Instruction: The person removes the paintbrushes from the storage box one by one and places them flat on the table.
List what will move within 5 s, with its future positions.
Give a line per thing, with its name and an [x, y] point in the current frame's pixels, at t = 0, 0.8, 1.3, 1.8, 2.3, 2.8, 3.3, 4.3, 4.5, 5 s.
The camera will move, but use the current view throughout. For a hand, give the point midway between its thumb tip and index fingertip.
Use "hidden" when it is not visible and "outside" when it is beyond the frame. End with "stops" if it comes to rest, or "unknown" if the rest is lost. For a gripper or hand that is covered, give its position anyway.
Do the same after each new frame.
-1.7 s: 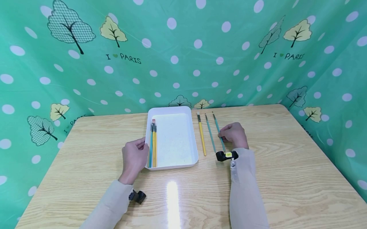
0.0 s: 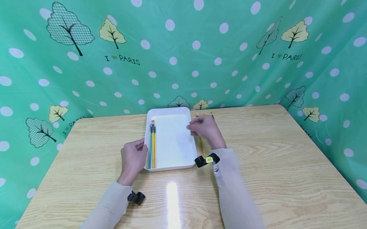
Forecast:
thin yellow paintbrush: [155, 146] [155, 146] [155, 146] [156, 146] [157, 146] [158, 146] [160, 144] [175, 136] [178, 135] [188, 131]
right hand: [186, 127] [162, 138] [152, 147] [150, 150] [152, 151] [154, 151] [155, 147] [171, 135] [175, 134] [185, 130]

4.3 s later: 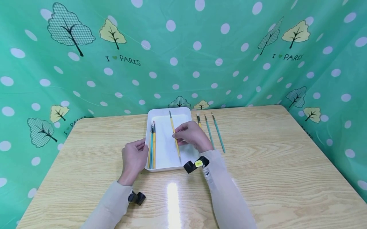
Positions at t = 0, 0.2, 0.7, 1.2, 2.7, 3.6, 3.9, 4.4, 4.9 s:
thin yellow paintbrush: [175, 136] [179, 135] [189, 131] [202, 128] [226, 129] [225, 132] stops
right hand: [171, 136] [175, 134] [185, 131] [200, 126] [226, 130] [224, 131] [217, 126] [195, 126] [174, 133]

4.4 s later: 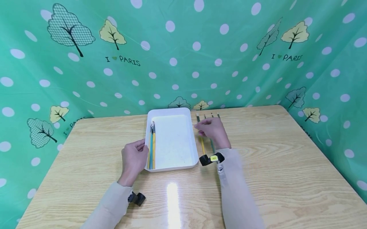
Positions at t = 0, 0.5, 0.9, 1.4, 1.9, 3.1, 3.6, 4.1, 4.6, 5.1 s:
thick yellow paintbrush: [154, 145] [154, 145] [154, 145] [154, 145] [155, 144] [162, 141] [170, 134] [173, 132] [178, 130] [184, 129]
right hand: [195, 126] [174, 133] [161, 141] [152, 149] [152, 151] [160, 146] [167, 138] [170, 135] [175, 131] [182, 129]

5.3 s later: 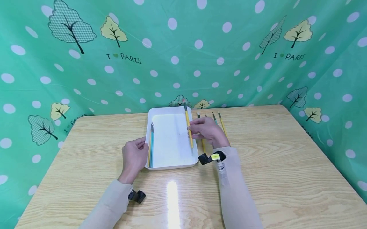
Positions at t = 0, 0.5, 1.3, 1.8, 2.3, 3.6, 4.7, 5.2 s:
thick yellow paintbrush: [189, 125] [195, 124] [206, 123] [213, 123] [220, 123] [231, 127] stops
right hand: [187, 126] [194, 125] [205, 124] [213, 124] [219, 124] [231, 128] [232, 133] [232, 134]

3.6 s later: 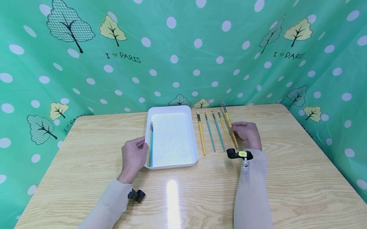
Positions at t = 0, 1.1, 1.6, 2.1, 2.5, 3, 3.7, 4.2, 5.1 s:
right hand: [231, 127] [232, 133] [232, 134] [231, 130] [220, 125] [207, 123] [188, 124] [177, 128] [155, 140]

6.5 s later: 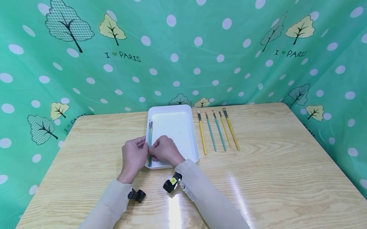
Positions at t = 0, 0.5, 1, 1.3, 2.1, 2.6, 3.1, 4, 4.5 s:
teal paintbrush: [151, 143] [151, 142] [154, 142] [157, 139] [164, 135] [171, 132] [175, 129] [183, 128] [186, 126]
right hand: [147, 153] [147, 153] [150, 149] [154, 145] [160, 139] [167, 134] [172, 130] [180, 126] [183, 125]

